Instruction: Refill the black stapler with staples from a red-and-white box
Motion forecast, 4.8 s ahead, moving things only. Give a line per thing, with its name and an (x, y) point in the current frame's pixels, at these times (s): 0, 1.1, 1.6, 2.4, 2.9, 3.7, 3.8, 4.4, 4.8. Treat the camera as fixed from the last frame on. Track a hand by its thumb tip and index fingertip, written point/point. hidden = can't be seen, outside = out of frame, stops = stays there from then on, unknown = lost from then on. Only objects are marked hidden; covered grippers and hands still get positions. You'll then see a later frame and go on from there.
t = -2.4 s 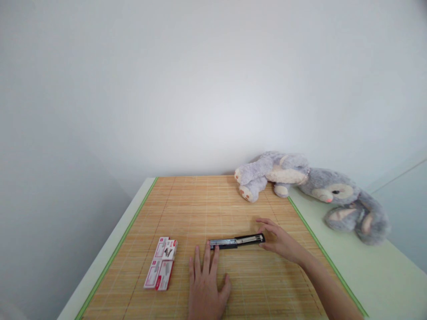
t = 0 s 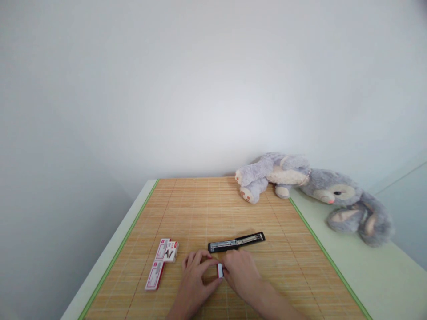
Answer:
black stapler: (236, 243) (236, 243) (236, 243) (236, 243) (237, 243) (238, 258) (237, 258) (244, 256) (233, 257)
red-and-white staple box with gray picture: (221, 270) (224, 270) (232, 269) (238, 271) (232, 267) stops
left hand: (220, 281)/(220, 265) (221, 281)/(220, 265) (221, 281)/(220, 265) (230, 282)/(230, 266) (213, 253)/(213, 239) (224, 266)/(224, 253) stops
right hand: (226, 268)/(226, 269) (231, 268)/(228, 268) (243, 268)/(243, 272) (247, 280)/(240, 271) (237, 273)/(231, 270) (238, 259)/(236, 258) (239, 261)/(237, 261) (275, 258)/(266, 244) (249, 254)/(246, 245)

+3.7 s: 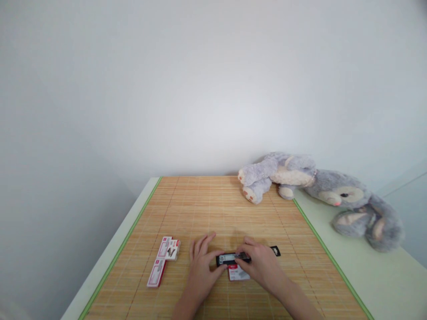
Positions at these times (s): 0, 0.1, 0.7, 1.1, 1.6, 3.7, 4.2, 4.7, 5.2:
black stapler: (239, 258) (238, 258) (246, 256) (235, 257) (227, 258) (237, 257) stops
red-and-white staple box with bordered label: (164, 247) (164, 247) (164, 247) (164, 247) (164, 247) (163, 250) (186, 244) (226, 263) (228, 264)
left hand: (225, 265)/(225, 253) (225, 265)/(225, 253) (223, 264)/(225, 252) (224, 265)/(225, 253) (225, 264)/(224, 254) (164, 252)/(161, 243) (192, 248)/(183, 234) (228, 264)/(225, 250) (229, 265)/(228, 255)
right hand: (239, 259)/(237, 258) (240, 262)/(238, 261) (277, 260)/(269, 245) (251, 256)/(248, 246) (229, 265)/(223, 255) (273, 252)/(264, 247) (256, 259)/(250, 250) (243, 260)/(239, 249) (242, 260)/(237, 254)

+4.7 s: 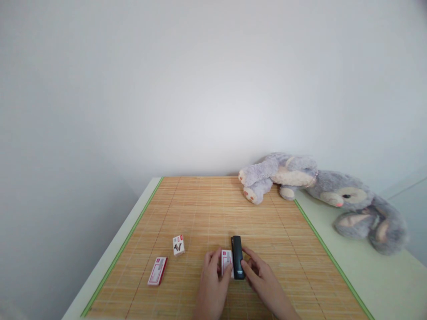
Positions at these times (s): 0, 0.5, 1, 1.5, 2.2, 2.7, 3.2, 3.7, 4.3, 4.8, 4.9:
red-and-white staple box with bordered label: (157, 271) (157, 271) (157, 271) (171, 274) (227, 262) stops
small white staple remover box: (178, 245) (178, 245) (178, 245) (178, 245) (178, 245) (178, 245) (178, 245) (179, 241) (218, 238) (225, 239) (225, 239)
left hand: (228, 264)/(225, 249) (229, 265)/(228, 255) (215, 263)/(211, 250) (179, 275)/(173, 266) (228, 263)/(227, 259) (228, 284)/(232, 267) (227, 277)/(231, 265) (190, 248)/(187, 248) (218, 233)/(216, 232) (223, 234)/(223, 234) (219, 234)/(220, 233)
right hand: (243, 260)/(240, 249) (242, 260)/(237, 254) (245, 262)/(241, 251) (245, 264)/(243, 251) (241, 265)/(239, 249) (237, 283)/(237, 250) (238, 280)/(234, 254) (238, 282)/(239, 247) (236, 279)/(236, 248) stops

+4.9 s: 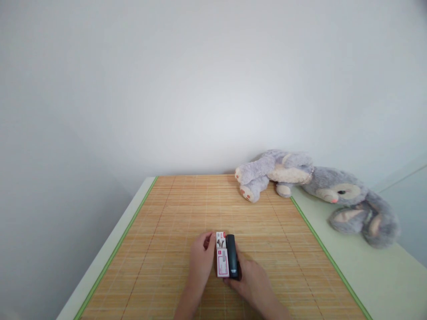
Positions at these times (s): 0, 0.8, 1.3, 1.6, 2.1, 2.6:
black stapler: (232, 256) (267, 255) (295, 258) stops
red-and-white staple box with bordered label: (222, 263) (259, 257) (289, 264) stops
small white staple remover box: (221, 240) (253, 240) (278, 242) stops
left hand: (215, 235)/(216, 234) (262, 259)/(247, 240) (282, 260)/(271, 241) (273, 264)/(270, 239) (280, 266)/(278, 241) (269, 265)/(268, 240)
right hand: (233, 280)/(234, 246) (270, 275)/(261, 250) (298, 281)/(289, 260) (298, 282)/(288, 259) (300, 279)/(289, 253) (307, 281)/(301, 243)

